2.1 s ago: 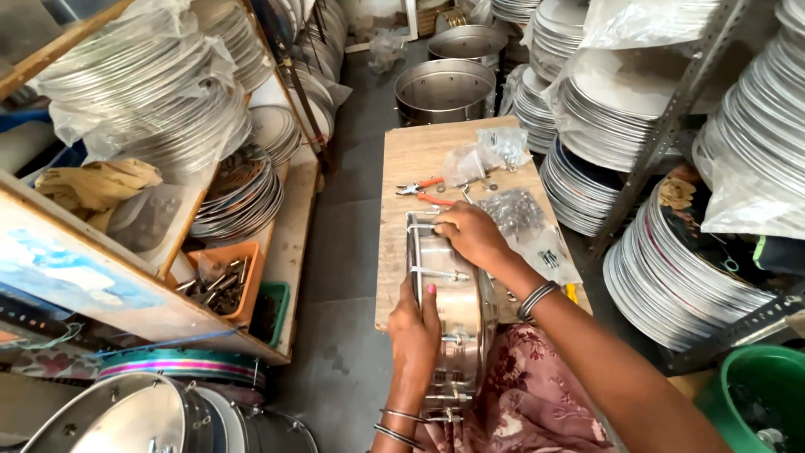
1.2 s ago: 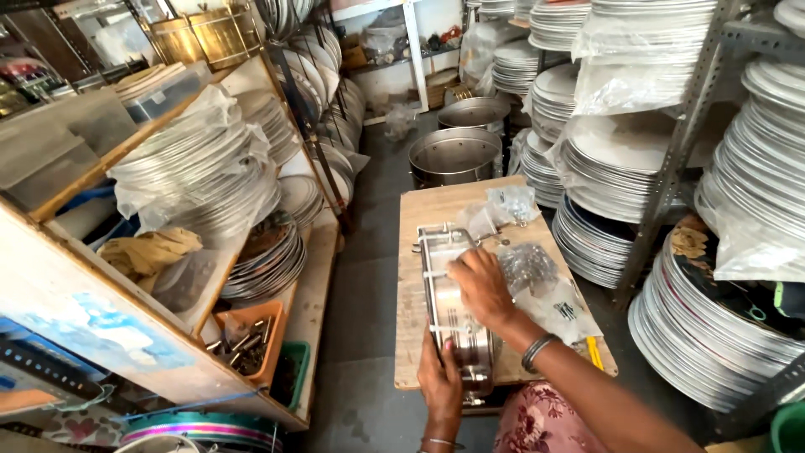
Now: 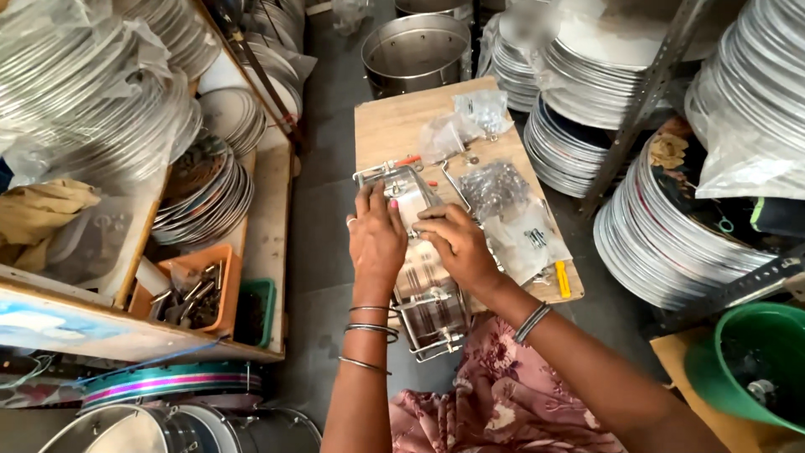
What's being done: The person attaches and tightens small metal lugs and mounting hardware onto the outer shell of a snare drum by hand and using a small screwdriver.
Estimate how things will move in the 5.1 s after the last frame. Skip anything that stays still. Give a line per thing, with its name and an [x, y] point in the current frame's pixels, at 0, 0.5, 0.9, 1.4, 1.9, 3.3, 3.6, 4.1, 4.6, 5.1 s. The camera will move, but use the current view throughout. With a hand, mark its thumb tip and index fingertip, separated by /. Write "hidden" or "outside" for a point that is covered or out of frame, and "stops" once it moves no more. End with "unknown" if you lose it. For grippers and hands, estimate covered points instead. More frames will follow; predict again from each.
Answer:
chrome snare drum: [418, 262] [409, 260] [414, 255] [407, 252] [408, 250] [402, 263] stops
small steel wrench: hidden hidden hidden hidden hidden [446, 224] [424, 249] [421, 205] [429, 190] [437, 228]
left hand: [393, 203]/[382, 182] [397, 204]/[375, 183] [392, 204]/[381, 179] [375, 207]/[370, 181] [374, 206]/[369, 180] [379, 207]/[372, 183] [380, 210]/[372, 185] stops
right hand: [425, 236]/[415, 224] [563, 193]/[556, 185] [549, 301]/[546, 296] [525, 307]/[508, 294] [527, 299]/[518, 292] [429, 224]/[444, 213] [422, 248]/[420, 229] [410, 205]/[417, 206] [423, 193]/[419, 200] [427, 234]/[430, 222]

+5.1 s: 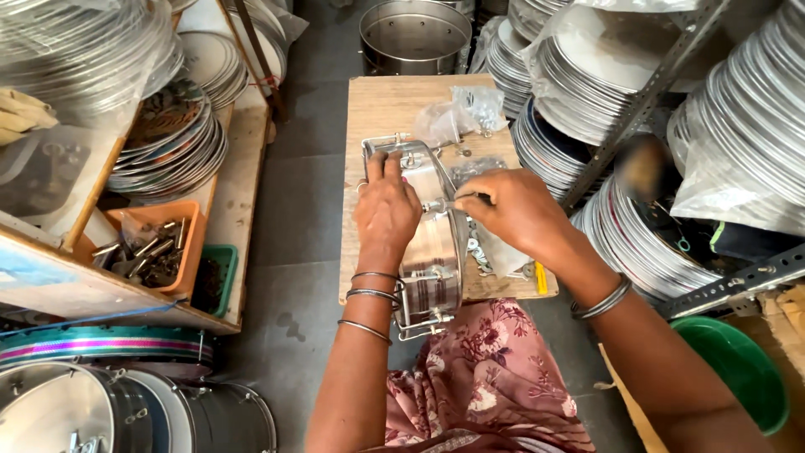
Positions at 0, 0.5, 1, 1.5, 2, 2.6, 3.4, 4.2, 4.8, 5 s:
small steel wrench: [468, 201] [432, 196] [435, 168] [448, 178] [455, 195] [453, 191] [451, 185] [479, 199] [463, 230] [459, 218]
right hand: [459, 206]/[460, 196] [436, 192]/[431, 180] [413, 115]/[426, 134] [437, 112]/[440, 121] [451, 182]/[457, 182] [387, 128]/[403, 134] [426, 176]/[436, 157] [465, 191]/[462, 184] [457, 225]/[452, 214] [453, 213]/[447, 207]

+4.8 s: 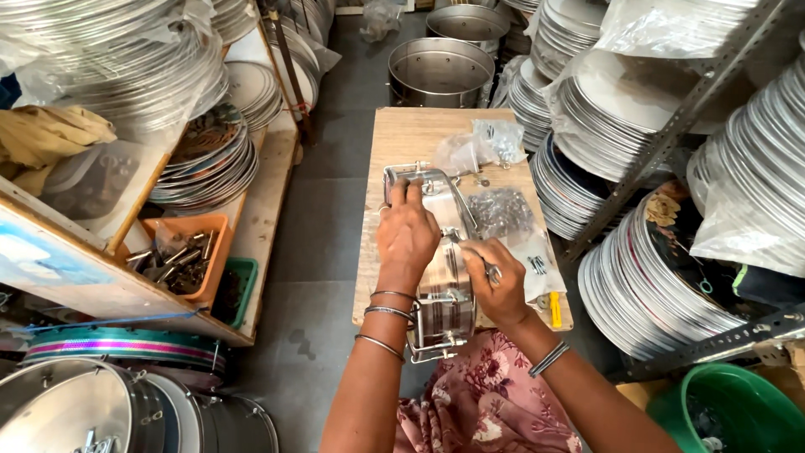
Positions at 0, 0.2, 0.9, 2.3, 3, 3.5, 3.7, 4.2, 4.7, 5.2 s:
small steel wrench: [475, 257] [472, 245] [459, 202] [450, 195] [484, 244] [466, 221] [459, 197] [471, 207] [470, 251] [456, 200]
right hand: [469, 251]/[465, 240] [466, 240]/[460, 234] [457, 169]/[462, 192] [440, 185]/[456, 209] [471, 241]/[468, 229] [461, 218]/[465, 230] [449, 199]/[462, 211] [467, 196]/[462, 200] [461, 253]/[463, 236] [452, 204]/[459, 205]

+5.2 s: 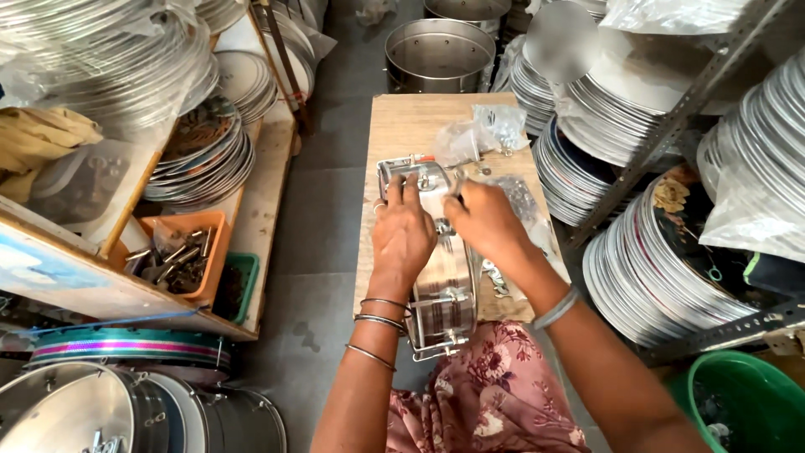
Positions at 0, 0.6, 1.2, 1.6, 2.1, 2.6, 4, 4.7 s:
small steel wrench: [453, 196] [464, 199] [467, 196] [485, 225] [477, 266] [477, 260] [482, 229] [474, 213]
right hand: [448, 200]/[456, 201] [455, 204]/[457, 212] [460, 170]/[460, 186] [487, 216]/[480, 226] [473, 268]/[461, 253] [472, 259]/[464, 244] [483, 220]/[474, 219] [472, 191]/[467, 215]

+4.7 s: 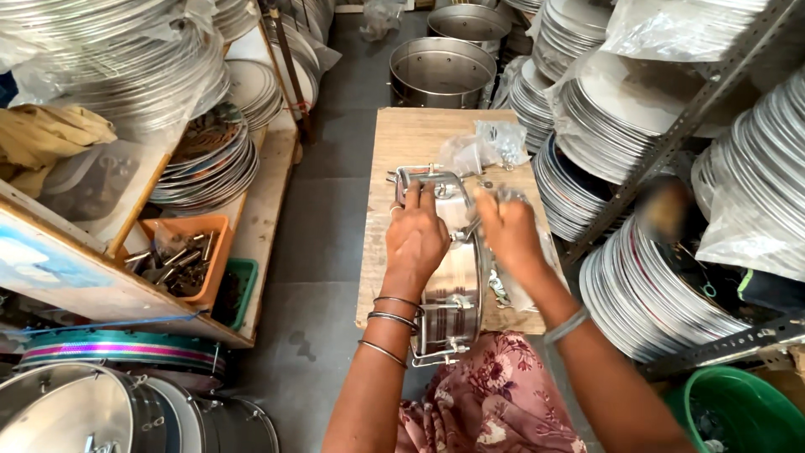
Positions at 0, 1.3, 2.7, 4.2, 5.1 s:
chrome snare drum: [440, 266] [442, 263] [476, 304] [478, 312] [466, 317]
small steel wrench: [479, 219] [488, 237] [528, 242] [493, 238] [508, 289]
left hand: [432, 218]/[428, 185] [433, 215]/[427, 182] [472, 249]/[472, 246] [477, 283]/[473, 272] [461, 277]/[454, 271]
right hand: [479, 197]/[473, 221] [483, 232]/[476, 226] [518, 240]/[512, 230] [485, 224]/[497, 239] [500, 287]/[499, 276]

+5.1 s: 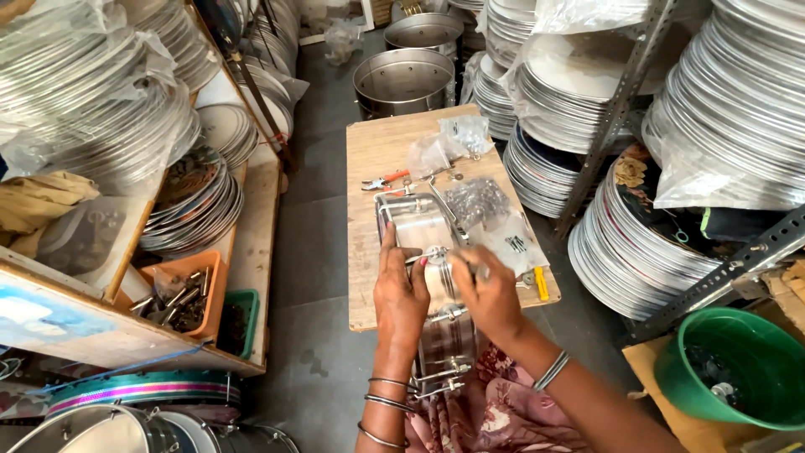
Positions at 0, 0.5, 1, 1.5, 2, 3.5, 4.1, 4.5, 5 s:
small steel wrench: [463, 262] [449, 222] [460, 206] [456, 252] [466, 242] [453, 220] [474, 201] [476, 238] [460, 236]
left hand: [420, 259]/[413, 254] [421, 267]/[413, 260] [414, 261]/[408, 255] [411, 258]/[404, 253] [413, 259]/[404, 255] [423, 244]/[417, 240] [434, 254]/[424, 249] [432, 249]/[426, 243] [427, 253]/[419, 249]
right hand: [455, 261]/[454, 251] [437, 211]/[452, 228] [461, 184]/[464, 206] [449, 250]/[448, 243] [455, 239]/[454, 246] [446, 213]/[460, 232] [474, 171]/[480, 195] [468, 234]/[467, 241] [461, 225]/[462, 240]

